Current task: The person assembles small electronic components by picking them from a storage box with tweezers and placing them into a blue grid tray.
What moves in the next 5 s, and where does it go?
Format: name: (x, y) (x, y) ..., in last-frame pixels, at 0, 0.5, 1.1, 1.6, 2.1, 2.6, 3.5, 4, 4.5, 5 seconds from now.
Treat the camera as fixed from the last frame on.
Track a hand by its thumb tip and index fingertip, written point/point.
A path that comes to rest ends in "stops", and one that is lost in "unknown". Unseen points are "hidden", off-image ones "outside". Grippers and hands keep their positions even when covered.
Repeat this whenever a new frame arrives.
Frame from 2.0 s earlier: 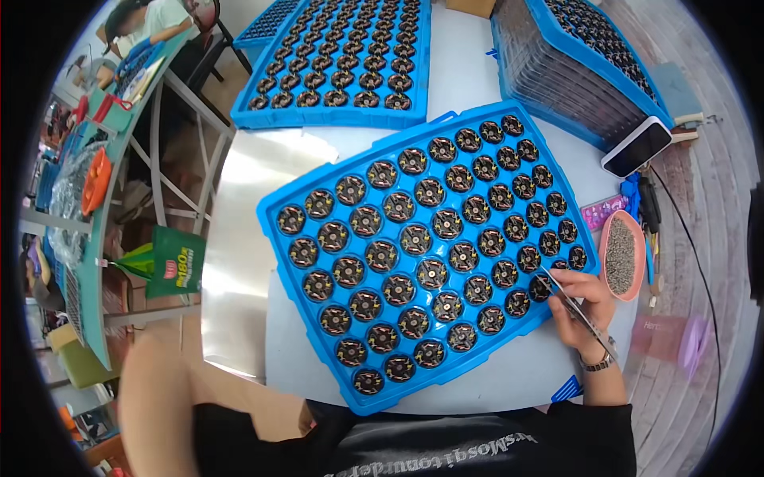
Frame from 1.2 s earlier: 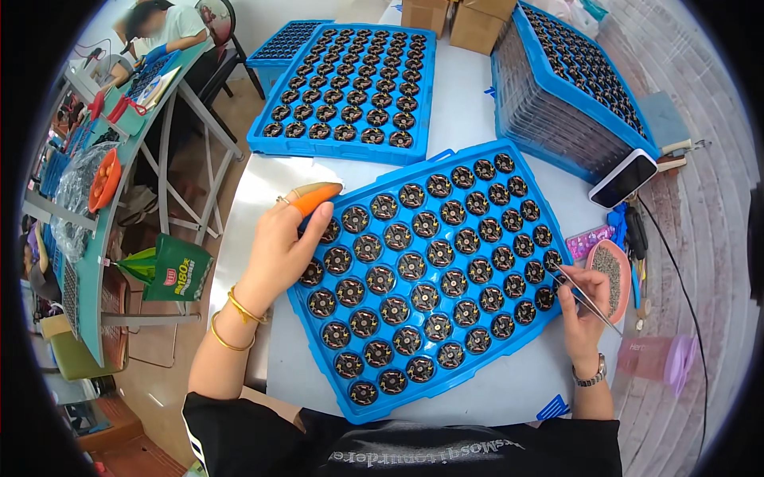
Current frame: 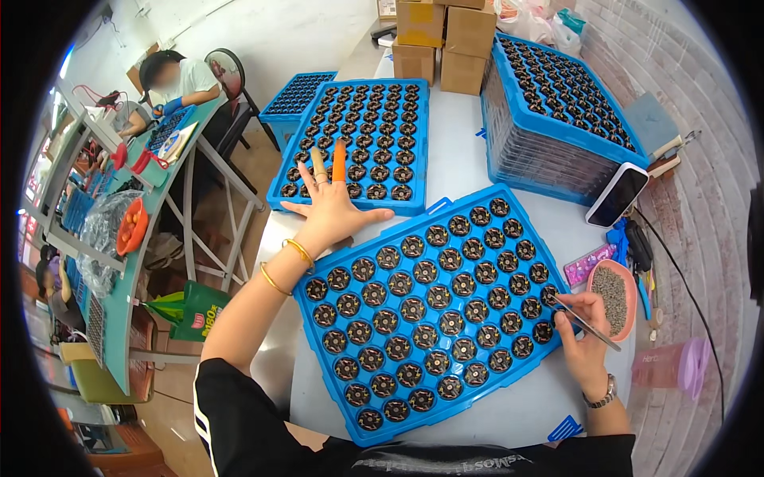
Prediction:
metal tweezers: (586, 324) (582, 320) (608, 295) (589, 299) (593, 320) (597, 341) (571, 344) (564, 343) (559, 349) (545, 378)
blue grid tray of round black components: (357, 138) (361, 131) (375, 135) stops
left hand: (388, 218)/(339, 160) (393, 201)/(344, 146) (352, 217)/(358, 206) (289, 188)/(319, 200) (302, 202)/(318, 202) (275, 207)/(280, 203) (421, 279)/(441, 262) (369, 247)/(374, 226) (263, 212)/(273, 204) (270, 211)/(279, 202)
right hand: (559, 314)/(570, 301) (557, 312)/(566, 297) (586, 289)/(583, 281) (580, 292)/(583, 287) (584, 300)/(586, 294) (576, 321)/(577, 302) (547, 339)/(550, 325) (543, 339)/(543, 325) (538, 343)/(538, 331) (525, 373)/(525, 365)

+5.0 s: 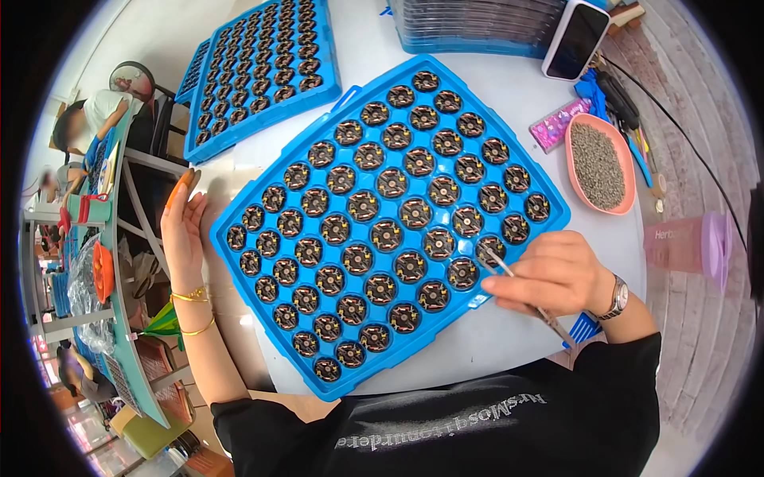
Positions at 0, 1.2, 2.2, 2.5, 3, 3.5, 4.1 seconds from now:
blue grid tray of round black components: (384, 219) (381, 219) (386, 261) (400, 253) (443, 222) (434, 200) (418, 180)
metal tweezers: (525, 295) (491, 354) (535, 282) (578, 209) (594, 175) (594, 113) (580, 130)
left hand: (180, 189)/(188, 176) (240, 218)/(234, 201) (271, 321)/(257, 299) (334, 368)/(306, 353) (504, 347)/(486, 331) (522, 300)/(531, 292) (538, 285)/(541, 269)
right hand: (499, 289)/(492, 282) (481, 338)/(457, 350) (514, 267)/(511, 273) (553, 193)/(556, 192) (575, 164)/(578, 155) (601, 117)/(578, 99) (581, 129)/(559, 119)

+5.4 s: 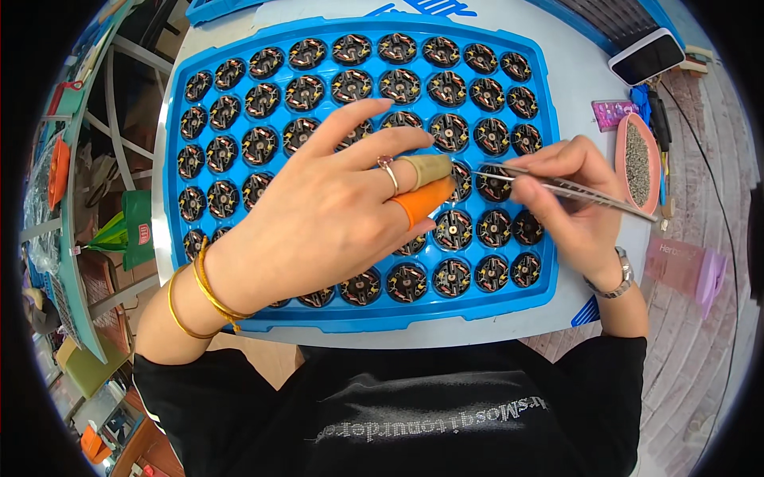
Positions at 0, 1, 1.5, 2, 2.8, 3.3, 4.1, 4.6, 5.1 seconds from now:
metal tweezers: (566, 191) (606, 282) (601, 291) (600, 288) (611, 282) (593, 261) (605, 299) (601, 262) (623, 245)
left hand: (407, 228)/(432, 194) (457, 314)/(492, 294) (455, 324)/(501, 299) (447, 325)/(492, 303) (480, 338)/(501, 305) (477, 345)/(499, 306) (475, 348)/(504, 310) (471, 350)/(502, 310) (481, 350)/(507, 308)
right hand: (519, 188)/(529, 164) (560, 281)/(580, 278) (554, 290)/(575, 285) (552, 290)/(572, 287) (561, 279)/(576, 280) (557, 278)/(574, 267) (556, 300)/(576, 293) (561, 279)/(575, 271) (577, 259)/(589, 248)

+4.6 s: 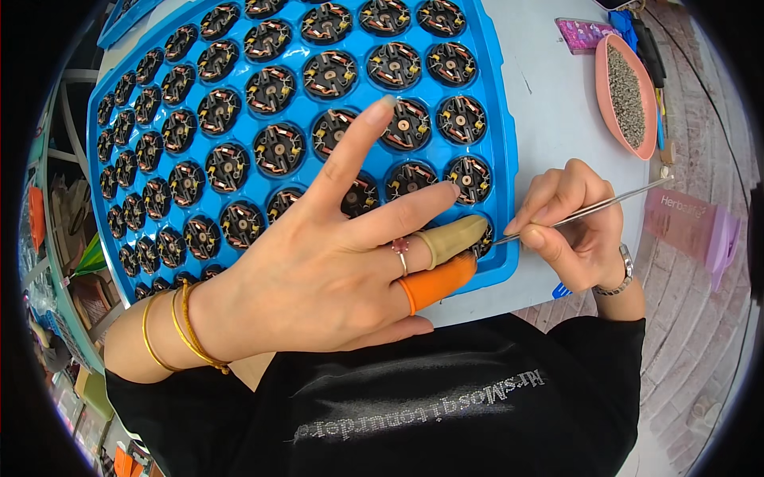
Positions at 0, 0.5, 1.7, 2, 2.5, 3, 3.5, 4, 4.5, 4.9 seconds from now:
metal tweezers: (579, 213) (609, 190) (588, 200) (599, 197) (593, 209) (592, 202) (590, 202) (593, 194) (575, 165) (589, 183)
left hand: (411, 327)/(446, 278) (419, 329)/(449, 277) (398, 291)/(447, 234) (427, 300)/(452, 231) (427, 300)/(452, 229) (429, 295)/(449, 227) (413, 297)/(443, 231) (414, 297)/(442, 232) (412, 301)/(443, 232) (414, 304)/(440, 234)
right hand: (522, 237)/(542, 224) (541, 209)/(558, 194) (524, 201)/(544, 193) (530, 196)/(552, 189) (520, 202)/(543, 196) (523, 201)/(551, 194) (525, 204)/(549, 192) (529, 197)/(557, 187) (528, 190)/(547, 175) (533, 193)/(558, 182)

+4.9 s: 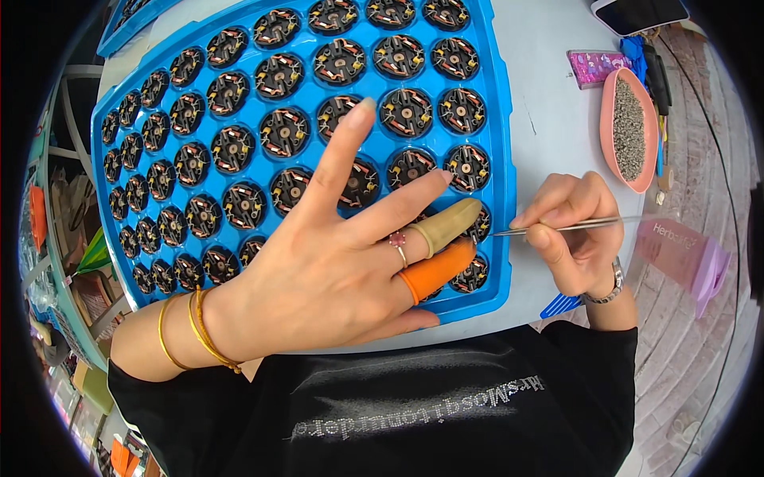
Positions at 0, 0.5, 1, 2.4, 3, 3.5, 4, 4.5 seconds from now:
metal tweezers: (579, 227) (582, 236) (571, 206) (584, 234) (571, 258) (570, 230) (580, 215) (579, 247)
right hand: (526, 232)/(551, 223) (518, 233)/(542, 228) (523, 239)/(540, 221) (517, 232)/(543, 228) (507, 242)/(534, 241) (515, 238)/(540, 234) (525, 230)/(547, 217) (512, 239)/(540, 238)

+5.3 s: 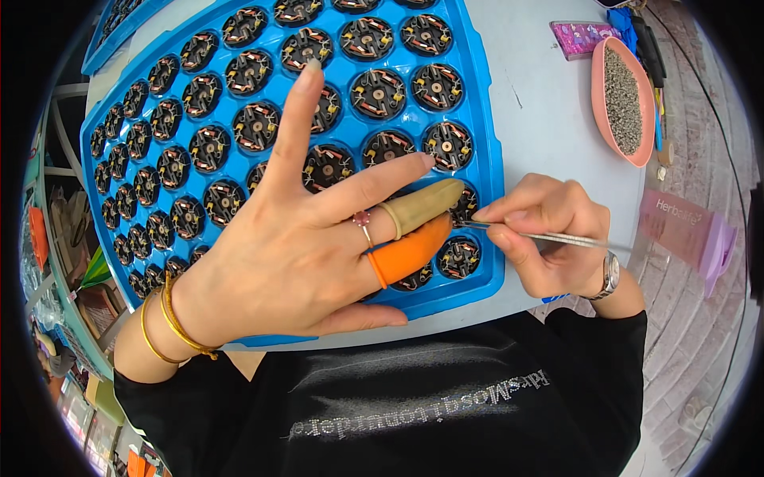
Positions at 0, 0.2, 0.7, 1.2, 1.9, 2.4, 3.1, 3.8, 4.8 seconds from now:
metal tweezers: (553, 237) (560, 247) (566, 233) (567, 210) (564, 259) (560, 245) (547, 282) (571, 230) (584, 172)
left hand: (394, 326)/(399, 243) (398, 326)/(403, 241) (402, 322)/(410, 237) (395, 320)/(400, 234) (405, 325)/(402, 237) (401, 324)/(399, 238) (400, 328)/(404, 235) (397, 325)/(413, 239) (392, 266)/(419, 189)
right hand: (490, 233)/(516, 221) (496, 235)/(522, 223) (493, 233)/(520, 222) (496, 220)/(522, 213) (494, 243)/(522, 238) (492, 239)/(521, 226) (484, 257)/(514, 254) (505, 236)/(525, 225) (512, 170)/(530, 159)

